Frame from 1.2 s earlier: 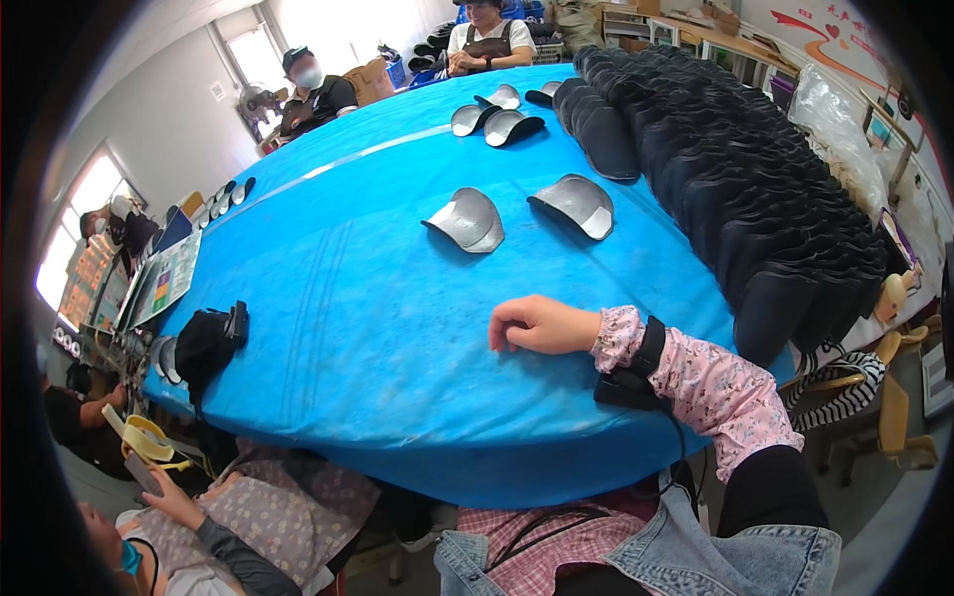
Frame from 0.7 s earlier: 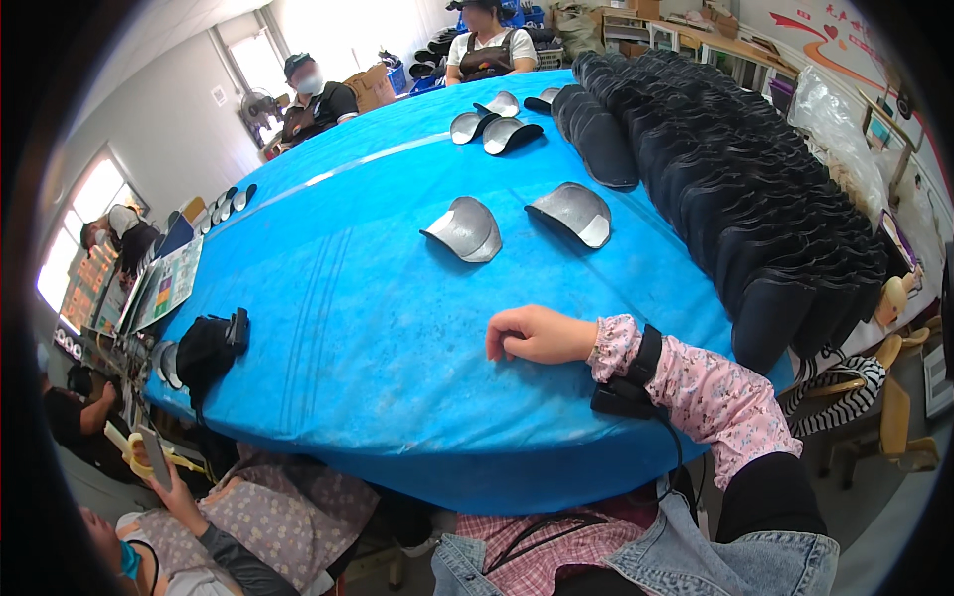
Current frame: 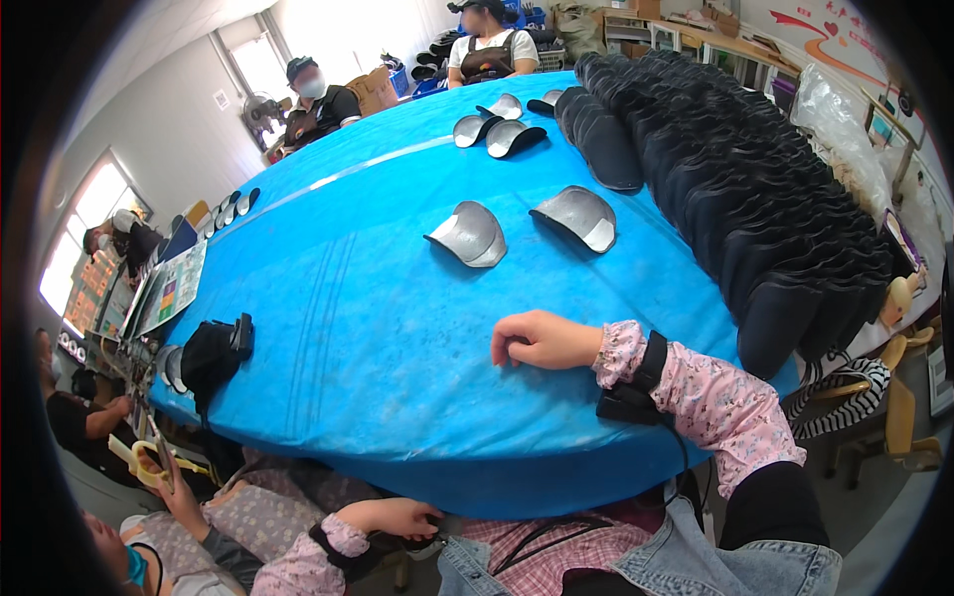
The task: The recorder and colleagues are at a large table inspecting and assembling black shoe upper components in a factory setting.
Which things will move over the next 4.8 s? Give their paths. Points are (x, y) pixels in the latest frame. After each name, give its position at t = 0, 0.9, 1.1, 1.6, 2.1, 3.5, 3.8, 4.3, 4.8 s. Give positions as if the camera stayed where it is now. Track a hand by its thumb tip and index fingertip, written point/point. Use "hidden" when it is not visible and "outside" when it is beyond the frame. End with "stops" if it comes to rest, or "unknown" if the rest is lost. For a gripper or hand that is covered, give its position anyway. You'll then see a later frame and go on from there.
black cable: hidden (451, 461) (451, 460) (426, 553) (362, 538) hidden hidden hidden hidden
left hand: (437, 528)/(442, 517) (529, 210)/(537, 196) (532, 210)/(538, 191) (516, 342)/(537, 312) (349, 530)/(357, 519) (416, 574)/(448, 563) (417, 572)/(447, 562) (420, 567)/(446, 558) (420, 563)/(442, 555)
right hand: (515, 347)/(504, 357) (483, 369)/(463, 353) (476, 384)/(459, 366) (426, 563)/(423, 553) (376, 542)/(389, 534) (536, 502)/(536, 498) (541, 501)/(541, 497) (553, 498)/(548, 495) (556, 499)/(550, 496)

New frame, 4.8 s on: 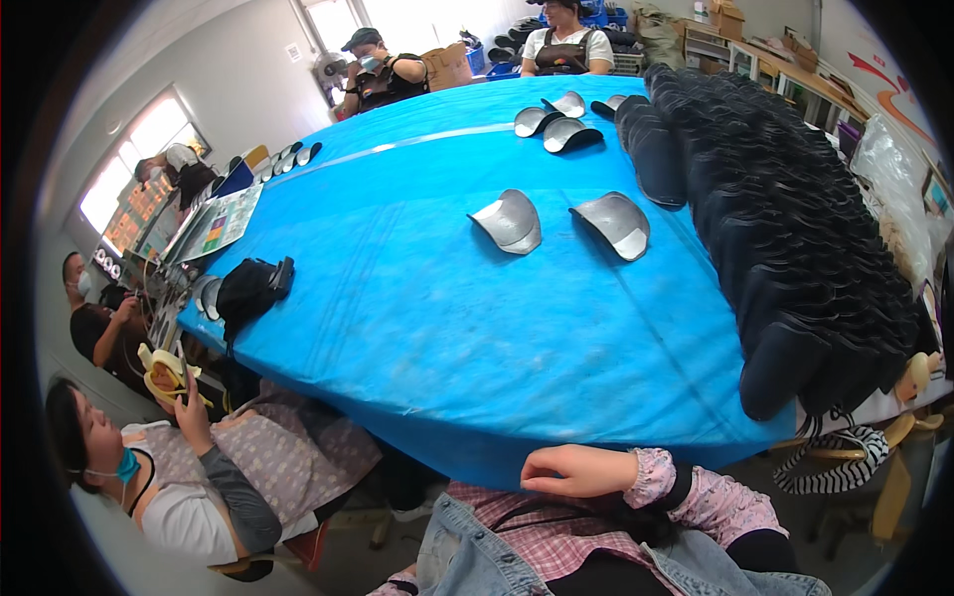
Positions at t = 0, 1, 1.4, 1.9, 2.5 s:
black cable: hidden hidden hidden (457, 375) (601, 462)
left hand: (398, 522)/(421, 520) (392, 546)/(409, 545) (332, 553)/(343, 556) (490, 476)/(504, 485) (559, 472)/(568, 453)

